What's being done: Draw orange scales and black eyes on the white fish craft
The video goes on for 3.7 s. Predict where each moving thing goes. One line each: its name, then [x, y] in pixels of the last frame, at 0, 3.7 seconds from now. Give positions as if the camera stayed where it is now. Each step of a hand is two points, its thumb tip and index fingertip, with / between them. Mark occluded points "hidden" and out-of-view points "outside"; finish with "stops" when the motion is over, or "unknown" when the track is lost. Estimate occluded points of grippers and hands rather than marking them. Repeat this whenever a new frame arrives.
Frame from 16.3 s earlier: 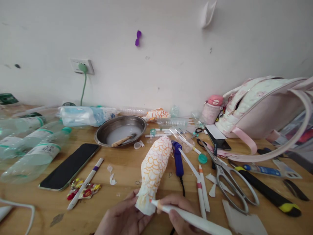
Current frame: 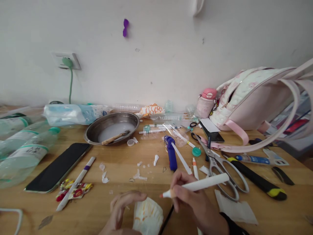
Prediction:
white marker with orange tip: [196, 186] [185, 205]
right hand: [170, 189]/[171, 195] [161, 227]/[162, 223]

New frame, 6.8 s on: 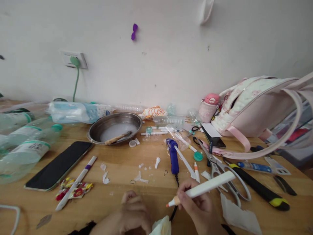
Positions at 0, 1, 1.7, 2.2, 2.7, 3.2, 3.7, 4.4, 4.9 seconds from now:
white fish craft with orange scales: [161, 229] [158, 227] [159, 229] [160, 229] [160, 229] [160, 228] [159, 226] [159, 222] [163, 222]
white marker with orange tip: [202, 189] [202, 191] [201, 191] [195, 198] [198, 198] [202, 203] [197, 208] [191, 200] [195, 188]
left hand: outside [148, 222]/[146, 222] [150, 225]/[144, 224] [151, 234]/[142, 230] [150, 231]/[142, 229] [149, 227]/[146, 228] [149, 224]/[152, 222] [151, 218]/[153, 217] [151, 212]/[149, 214]
right hand: [179, 190]/[176, 200] [174, 192]/[172, 200] [173, 192]/[170, 201] [166, 205]/[167, 210] [166, 207]/[166, 211] [169, 206]/[164, 207] [163, 218]/[163, 221] [161, 212]/[161, 216] [166, 195]/[163, 199]

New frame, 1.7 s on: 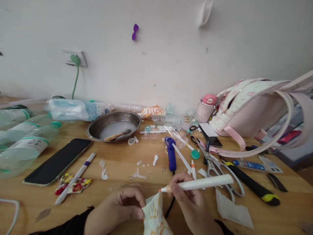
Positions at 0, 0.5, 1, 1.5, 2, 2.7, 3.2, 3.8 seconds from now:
white fish craft with orange scales: [156, 220] [157, 221] [157, 220] [158, 219] [156, 217] [157, 214] [161, 215] [162, 218]
white marker with orange tip: [197, 185] [191, 192] [194, 192] [197, 196] [193, 200] [188, 193] [191, 182] [196, 178]
left hand: [147, 216]/[142, 216] [148, 225]/[140, 222] [148, 221]/[140, 221] [147, 218]/[144, 220] [147, 215]/[150, 215] [149, 210]/[151, 209] [149, 205]/[146, 208] [145, 190]/[140, 199]
right hand: [170, 185]/[167, 195] [164, 197]/[164, 203] [164, 199]/[163, 204] [166, 198]/[161, 200] [161, 209]/[160, 213] [158, 204]/[159, 209] [163, 189]/[161, 193] [171, 177]/[168, 177]

